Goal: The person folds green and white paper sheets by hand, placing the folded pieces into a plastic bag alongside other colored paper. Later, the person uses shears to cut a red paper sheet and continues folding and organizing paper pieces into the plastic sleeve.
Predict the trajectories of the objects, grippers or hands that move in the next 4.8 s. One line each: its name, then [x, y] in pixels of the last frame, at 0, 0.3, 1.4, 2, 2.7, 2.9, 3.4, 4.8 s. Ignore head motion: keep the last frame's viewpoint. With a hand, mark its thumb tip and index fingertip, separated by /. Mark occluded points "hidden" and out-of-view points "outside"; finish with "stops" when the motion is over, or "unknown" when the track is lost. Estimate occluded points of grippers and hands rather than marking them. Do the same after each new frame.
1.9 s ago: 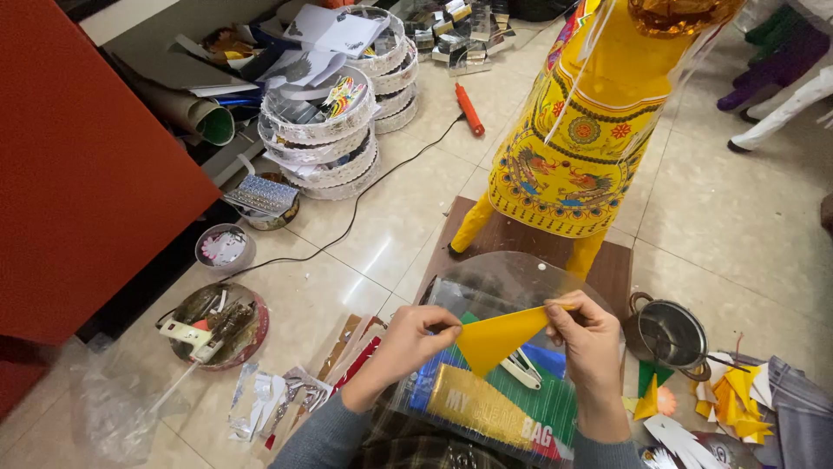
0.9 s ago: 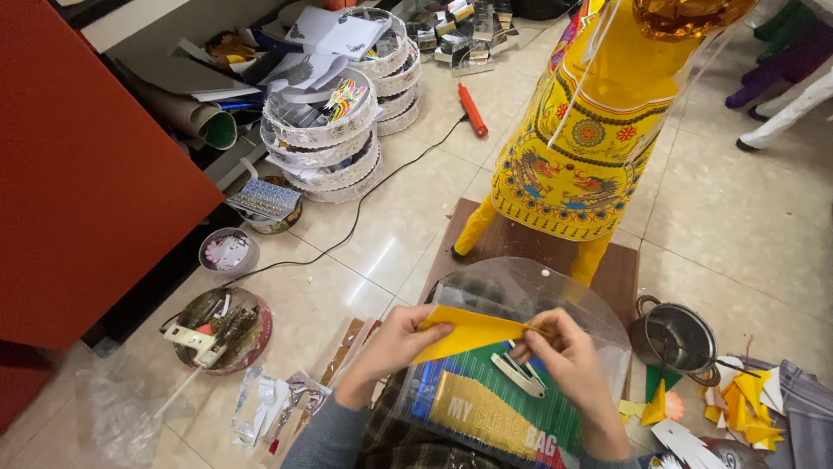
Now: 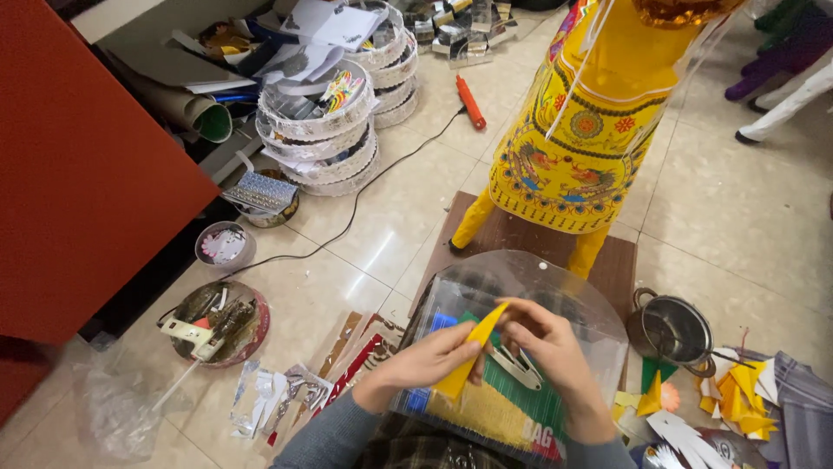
yellow folded paper: [470, 352] [485, 351] [495, 334] [477, 367] [509, 349] [515, 343] [475, 310] [496, 339]
left hand: [479, 345]/[486, 355] [503, 356]/[492, 364] [493, 349]/[489, 370] [488, 339]/[484, 350] [468, 362]/[469, 366] [462, 345]/[467, 335] [465, 315]/[460, 286] [463, 327]/[465, 330]
right hand: [508, 331]/[499, 306] [507, 324]/[505, 317] [509, 315]/[505, 316] [492, 323]/[490, 328] [548, 303]/[544, 302] [555, 297]/[553, 302] [497, 345]/[503, 303] [532, 341]/[519, 347]

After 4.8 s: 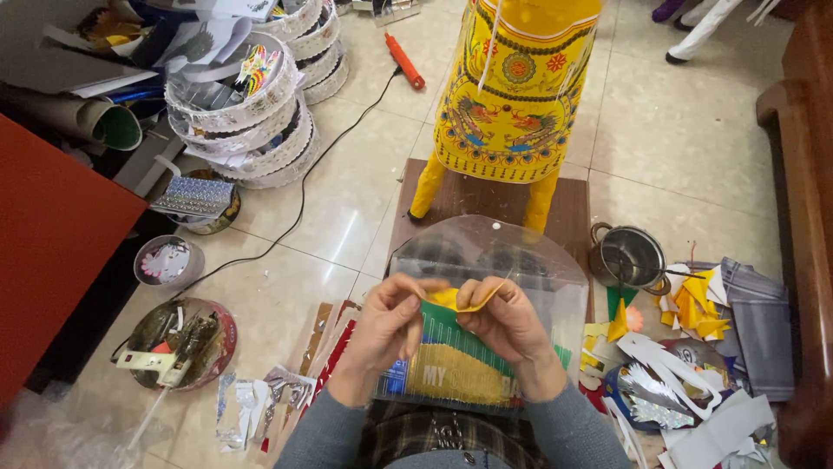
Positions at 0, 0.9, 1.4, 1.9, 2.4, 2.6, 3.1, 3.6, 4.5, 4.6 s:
yellow folded paper: [454, 300] [443, 265] [462, 253] [424, 240] [481, 283] [494, 290] [498, 290] [494, 271] [617, 319] [609, 305]
white stapler: hidden hidden hidden [483, 304] [505, 303] [498, 305] [516, 293] [619, 306] [632, 325] hidden
clear plastic folder of colored papers: [475, 341] [475, 341] [475, 341] [475, 341] [475, 341] [475, 341] [475, 341] [475, 341] [480, 325] [478, 323]
left hand: [419, 295]/[422, 297] [440, 291]/[443, 283] [432, 292]/[439, 293] [398, 268]/[402, 265] [444, 299]/[448, 292] [448, 298]/[459, 289] [454, 302]/[471, 282] [476, 321]/[486, 284] [469, 297]/[473, 268] [468, 300]/[473, 270]
right hand: [489, 294]/[479, 303] [443, 310]/[442, 309] [448, 295]/[460, 262] [473, 322]/[480, 290] [481, 327]/[479, 300] [472, 328]/[473, 307] [469, 320]/[474, 303] [512, 315]/[523, 297] [609, 336]/[631, 328] [592, 344]/[600, 340]

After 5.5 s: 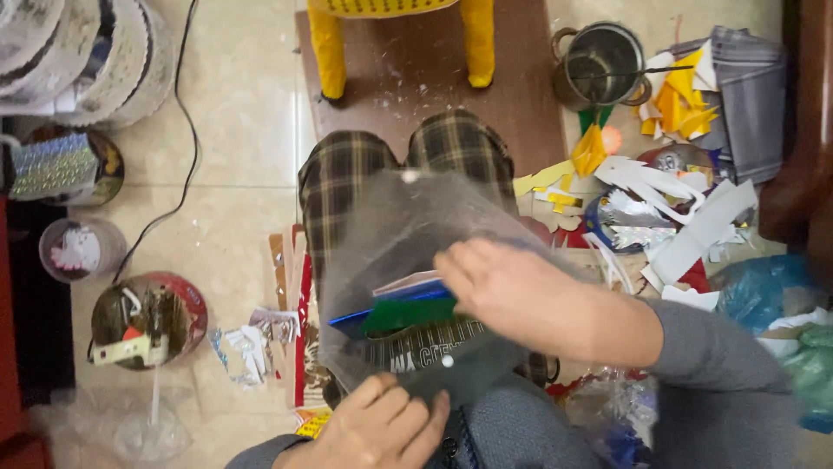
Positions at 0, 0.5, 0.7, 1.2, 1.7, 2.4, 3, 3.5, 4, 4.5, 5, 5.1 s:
clear plastic folder of colored papers: [423, 306] [442, 311] [443, 302] [434, 311] [437, 308] [439, 320] [431, 315] [421, 274] [413, 290] [423, 275] stops
stack of white-backed paper triangles: hidden hidden hidden hidden hidden hidden [463, 237] [515, 233] [404, 294] [423, 261] [406, 312] [406, 312]
left hand: [431, 407]/[445, 397] [434, 433]/[420, 396] [440, 411]/[441, 345] [417, 410]/[431, 380] [418, 430]/[428, 400] [423, 408]/[442, 370] [429, 410]/[438, 372] [405, 348]/[420, 315] [334, 239]/[335, 196] [402, 271]/[392, 249] [374, 271]/[362, 262] [368, 272]/[359, 257]
right hand: [465, 306]/[438, 259] [488, 322]/[474, 311] [476, 364]/[467, 348] [462, 342]/[442, 299] [461, 307]/[450, 271] [453, 274]/[430, 286] [442, 298]/[427, 263] [519, 224]/[499, 207] [397, 250]/[374, 250] [494, 250]/[481, 242] [426, 290]/[426, 290] [417, 291]/[432, 297]

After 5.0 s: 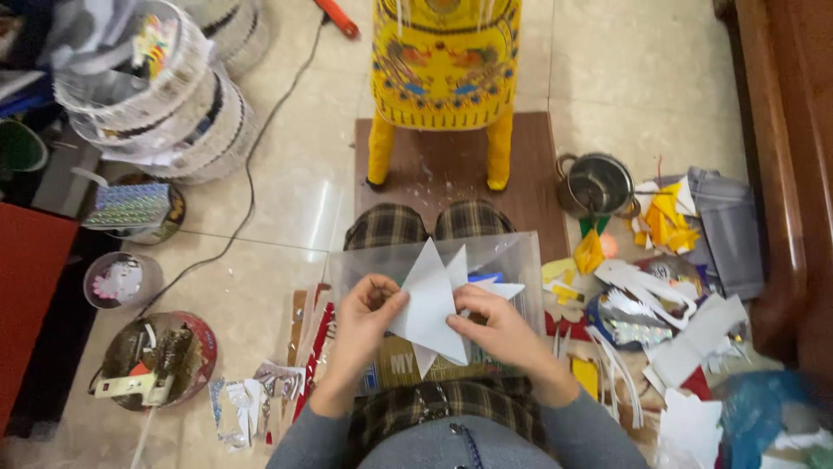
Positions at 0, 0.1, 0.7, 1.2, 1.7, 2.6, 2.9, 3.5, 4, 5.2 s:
green paper with white back: [428, 302] [423, 300] [378, 293] [378, 299] [374, 303] [385, 292] [384, 285] [401, 286] [409, 292] [420, 305]
left hand: [409, 299]/[400, 292] [405, 297]/[399, 286] [350, 276]/[352, 256] [352, 279]/[357, 268] [357, 279]/[360, 267] [364, 284]/[367, 275] [362, 279]/[364, 275] [381, 279]/[380, 270] [392, 283]/[389, 282] [417, 283]/[419, 268]
right hand: [449, 322]/[449, 324] [441, 322]/[454, 330] [444, 304]/[434, 325] [462, 331]/[458, 329] [420, 331]/[433, 320] [423, 278]/[419, 269] [426, 279]/[413, 261] [433, 278]/[424, 264] [435, 292]/[426, 284] [462, 284]/[452, 282]

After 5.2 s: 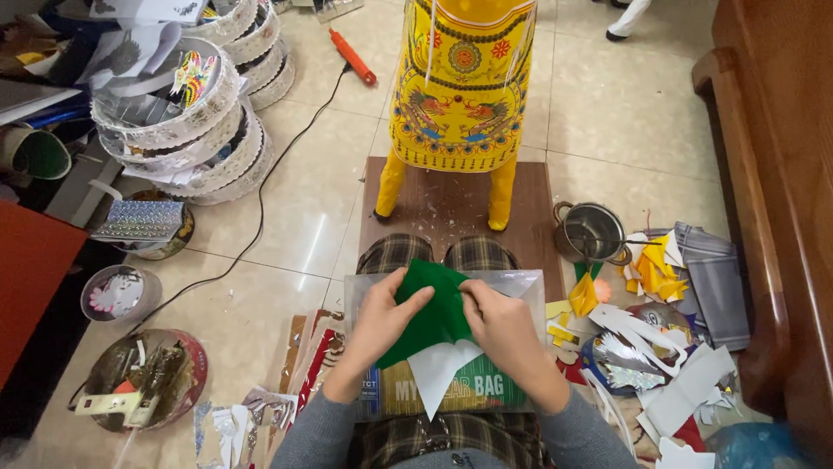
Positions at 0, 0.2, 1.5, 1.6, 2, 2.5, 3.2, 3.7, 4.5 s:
green paper with white back: [429, 313] [425, 316] [404, 274] [406, 274] [404, 278] [411, 290] [412, 325] [414, 322] [417, 358]
left hand: [429, 291]/[430, 279] [427, 291]/[430, 290] [404, 287]/[392, 286] [400, 284]/[391, 286] [398, 285]/[388, 288] [407, 291]/[394, 304] [390, 321]/[401, 305] [387, 318]/[391, 316] [370, 349]/[396, 337]
right hand: [469, 295]/[460, 293] [467, 303]/[458, 298] [463, 271]/[465, 262] [461, 272]/[463, 262] [462, 270]/[464, 261] [472, 274]/[471, 271] [483, 297]/[475, 286] [477, 294]/[470, 287] [492, 316]/[480, 315]

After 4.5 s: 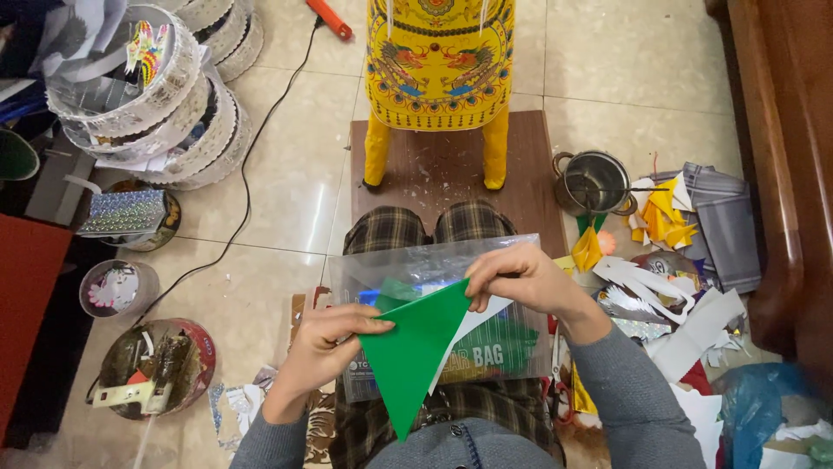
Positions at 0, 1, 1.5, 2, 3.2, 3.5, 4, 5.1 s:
green paper with white back: [411, 345] [401, 340] [419, 337] [439, 300] [409, 344] [409, 323] [427, 333] [434, 321]
left hand: [362, 339]/[388, 326] [418, 301]/[427, 296] [422, 302]/[428, 295] [389, 314]/[394, 315] [401, 366]/[429, 315] [417, 317]/[424, 325] [433, 316]/[442, 334] [436, 291]/[438, 282]
right hand: [488, 294]/[475, 296] [488, 298]/[453, 299] [464, 261]/[466, 266] [481, 249]/[484, 254] [461, 326]/[442, 330] [442, 283]/[427, 257] [442, 286]/[438, 279] [435, 279]/[451, 297]

